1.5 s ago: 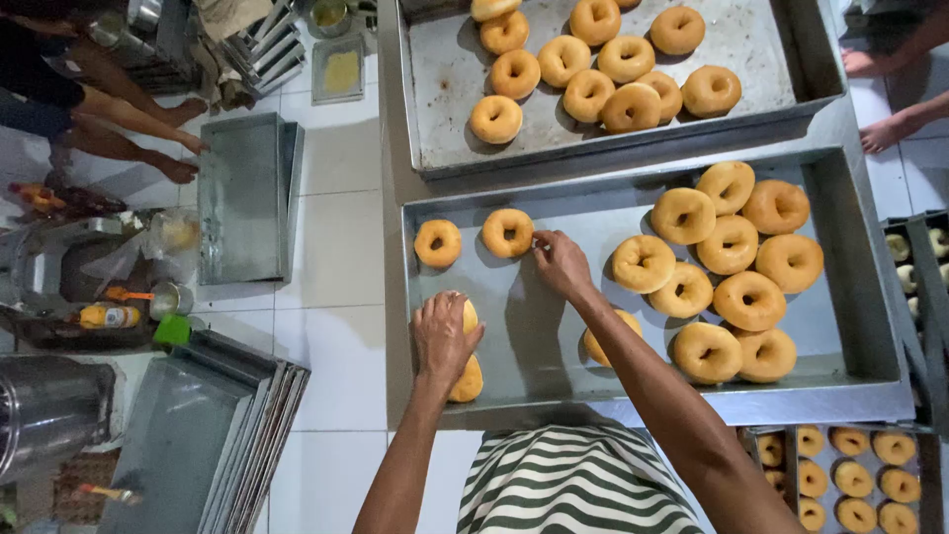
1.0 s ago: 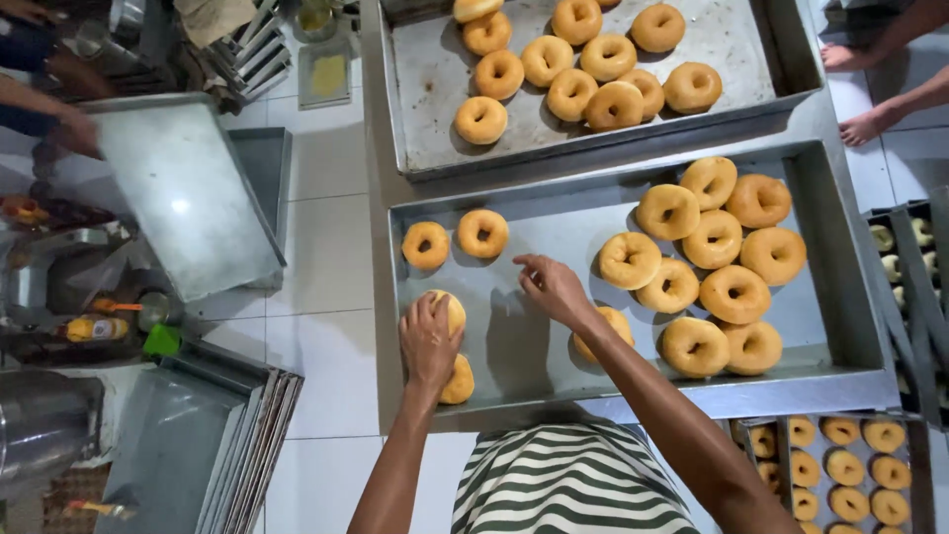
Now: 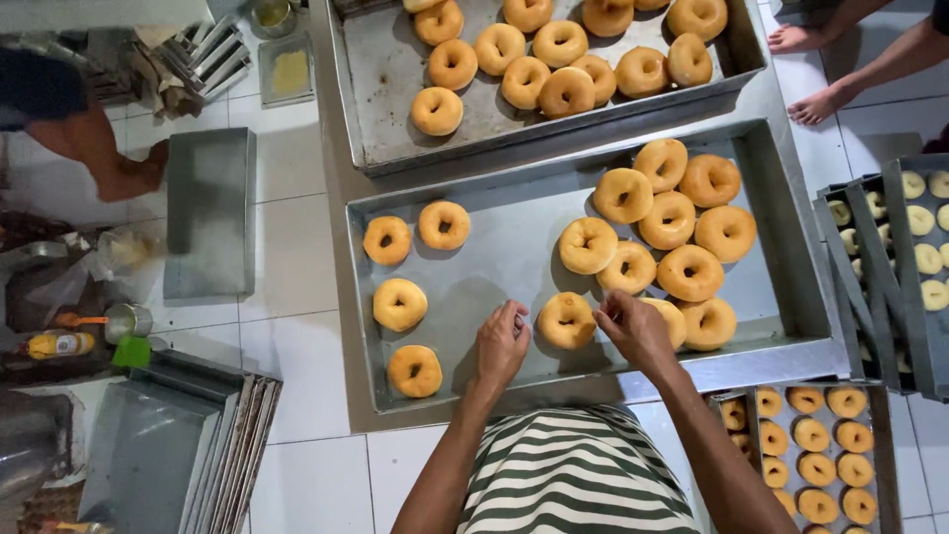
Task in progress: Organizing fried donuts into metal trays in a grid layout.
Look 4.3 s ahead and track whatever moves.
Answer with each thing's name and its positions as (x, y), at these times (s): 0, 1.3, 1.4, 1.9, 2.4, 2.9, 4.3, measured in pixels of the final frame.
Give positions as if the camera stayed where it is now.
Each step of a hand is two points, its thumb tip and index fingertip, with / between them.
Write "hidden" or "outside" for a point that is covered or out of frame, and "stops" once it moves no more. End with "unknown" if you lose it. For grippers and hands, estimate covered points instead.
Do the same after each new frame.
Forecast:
golden fried donut: (566, 320) (561, 320) (561, 319) (556, 323) (509, 338) (492, 344) (470, 357)
left hand: (526, 326)/(523, 314) (540, 327)/(531, 318) (540, 327)/(532, 318) (533, 328)/(526, 322) (485, 338)/(481, 336) (449, 355)/(439, 352) (459, 327)/(453, 323)
right hand: (595, 315)/(606, 313) (590, 327)/(588, 313) (589, 328)/(587, 319) (583, 330)/(580, 319) (538, 349)/(530, 335) (525, 335)/(517, 317) (501, 346)/(490, 319)

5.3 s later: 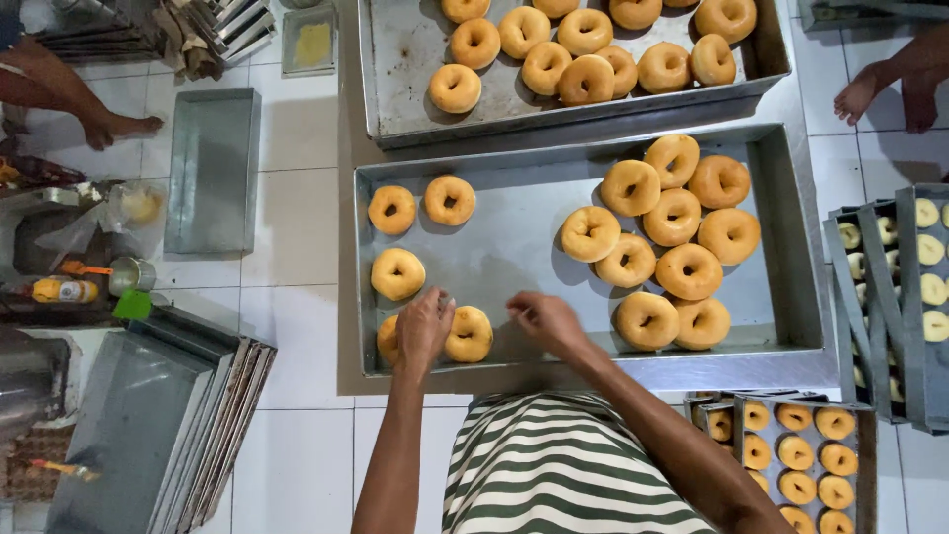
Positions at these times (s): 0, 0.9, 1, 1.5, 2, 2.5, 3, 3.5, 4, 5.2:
pale golden fried donut: (590, 233) (586, 233) (579, 233) (538, 244) (531, 256) (533, 258) (490, 265) (459, 267) stops
left hand: (453, 301)/(445, 296) (565, 244)/(560, 240) (561, 249)/(559, 247) (522, 260)/(517, 253) (499, 264)/(491, 268) (505, 249)/(505, 246) (459, 264)/(455, 259) (436, 281)/(432, 282) (428, 305)/(425, 301) (586, 305)/(577, 303)
right hand: (514, 313)/(511, 305) (617, 228)/(616, 232) (608, 229)/(611, 225) (538, 262)/(544, 252) (553, 264)/(558, 262) (562, 264)/(566, 262) (517, 260)/(526, 244) (488, 263)/(496, 244) (507, 306)/(510, 302) (629, 300)/(634, 295)

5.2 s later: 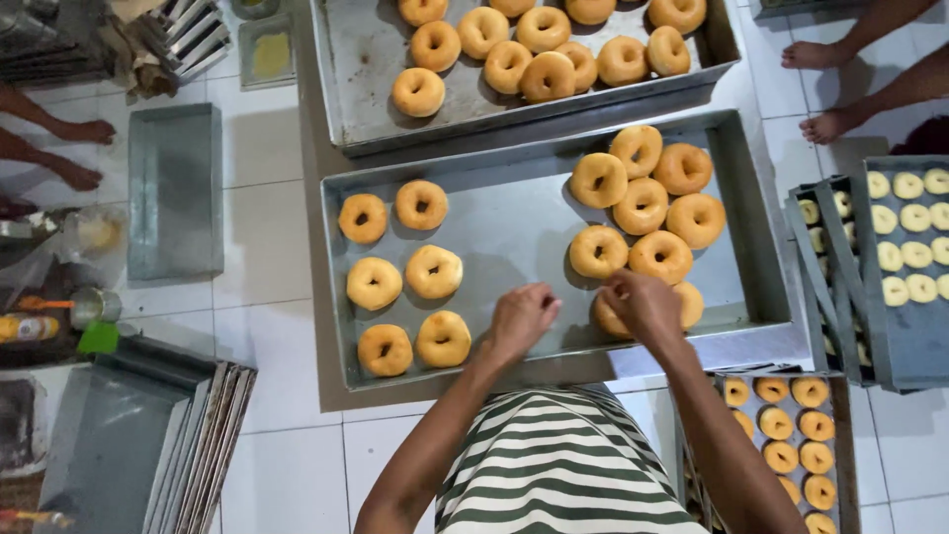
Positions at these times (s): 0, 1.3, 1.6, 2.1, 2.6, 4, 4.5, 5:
golden fried donut: (621, 310) (546, 321) (544, 322) (543, 321) (514, 326) (496, 329) stops
golden fried donut: (598, 252) (598, 252) (598, 252) (598, 252) (598, 252) (590, 249) (558, 261) (553, 262)
left hand: (558, 304)/(550, 303) (517, 299)/(509, 292) (495, 297)/(495, 293) (518, 309)/(514, 303) (493, 315)/(487, 313) (541, 275)/(537, 266) (507, 279)/(496, 278) (528, 264)/(522, 258)
right hand: (600, 295)/(604, 289) (576, 311)/(572, 300) (584, 310)/(590, 310) (573, 318)/(577, 316) (544, 322)/(547, 317) (582, 270)/(587, 260) (570, 271)/(576, 272) (576, 258)/(578, 254)

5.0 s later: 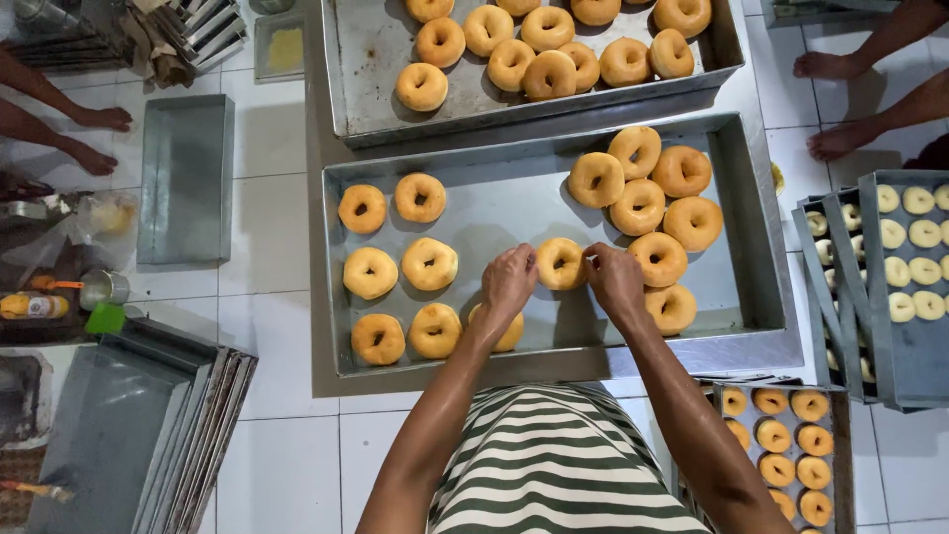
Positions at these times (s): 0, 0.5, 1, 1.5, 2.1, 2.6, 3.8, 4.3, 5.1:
golden fried donut: (560, 263) (527, 263) (502, 263) (491, 266) stops
golden fried donut: (596, 179) (596, 179) (596, 179) (596, 179) (596, 179) (596, 179) (602, 182) (589, 186) (557, 215)
left hand: (535, 264)/(530, 257) (509, 274)/(501, 268) (487, 280)/(481, 276) (474, 281)/(471, 276) (476, 286)/(471, 279) (480, 286)/(477, 273) (484, 281)/(473, 289) (484, 282)/(474, 274) (484, 281)/(475, 277)
right hand: (584, 259)/(587, 255) (552, 260)/(556, 250) (530, 261)/(534, 240) (523, 266)/(526, 243) (533, 258)/(541, 256) (618, 214)/(617, 207) (635, 185)/(641, 184) (597, 201)/(619, 188) (575, 231)/(585, 234)

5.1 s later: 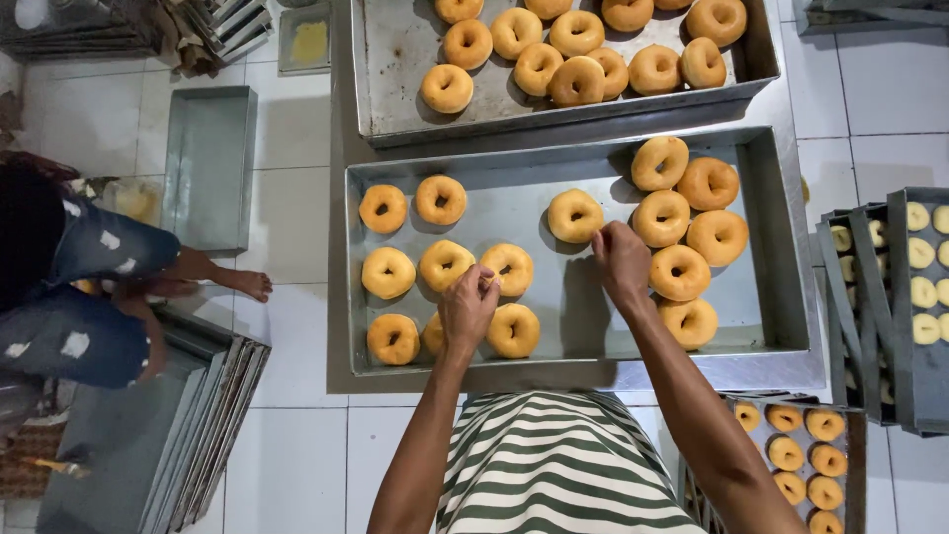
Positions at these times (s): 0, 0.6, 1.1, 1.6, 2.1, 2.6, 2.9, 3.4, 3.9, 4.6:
golden fried donut: (574, 217) (574, 219) (533, 207) (503, 201) (495, 194) stops
golden brown fried donut: (679, 273) (679, 273) (679, 273) (679, 273) (679, 273) (679, 273) (679, 273) (670, 265) (642, 264) (626, 267)
left hand: (499, 281)/(490, 276) (526, 252)/(519, 244) (517, 246)/(511, 233) (505, 244)/(497, 229) (509, 247)/(503, 229) (573, 270)/(573, 257) (611, 279)/(612, 266) (623, 275)/(624, 259) (609, 269)/(609, 258) (576, 265)/(568, 264)
right hand: (591, 233)/(602, 236) (603, 221)/(604, 211) (565, 211)/(568, 204) (533, 208)/(535, 206) (541, 223)/(546, 223) (688, 245)/(695, 249) (710, 260)/(716, 261) (697, 263)/(700, 260) (667, 269)/(671, 265) (677, 250)/(688, 256)

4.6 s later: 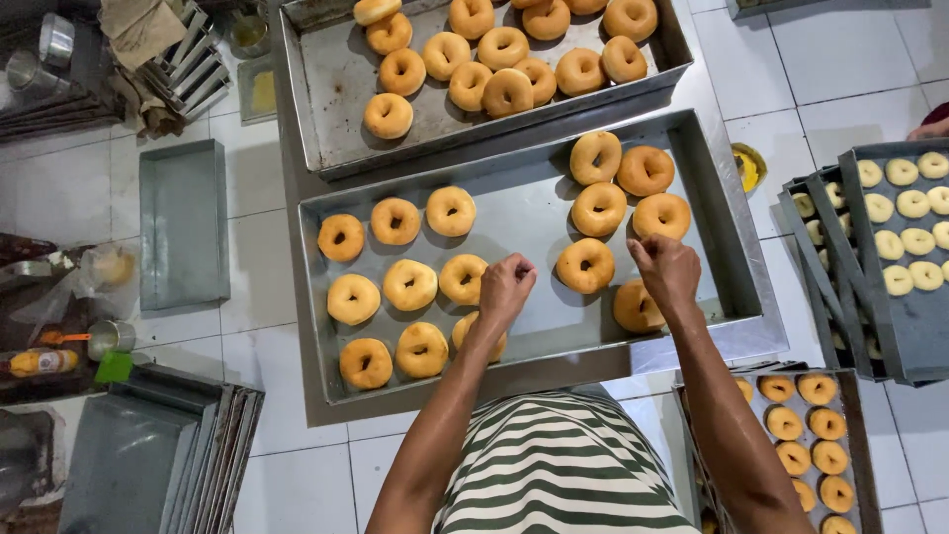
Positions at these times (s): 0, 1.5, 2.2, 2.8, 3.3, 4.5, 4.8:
golden brown fried donut: (584, 266) (558, 299) (537, 320) stops
left hand: (536, 270)/(529, 270) (530, 282)/(535, 275) (507, 301)/(511, 299) (413, 324)/(418, 316) (436, 329)/(441, 314) (450, 306)/(444, 290) (469, 322)/(469, 307)
right hand: (632, 242)/(643, 247) (583, 280)/(579, 269) (551, 299)/(548, 293) (581, 274)/(582, 271) (549, 295)/(558, 292) (556, 293)/(555, 285) (552, 300)/(550, 291)

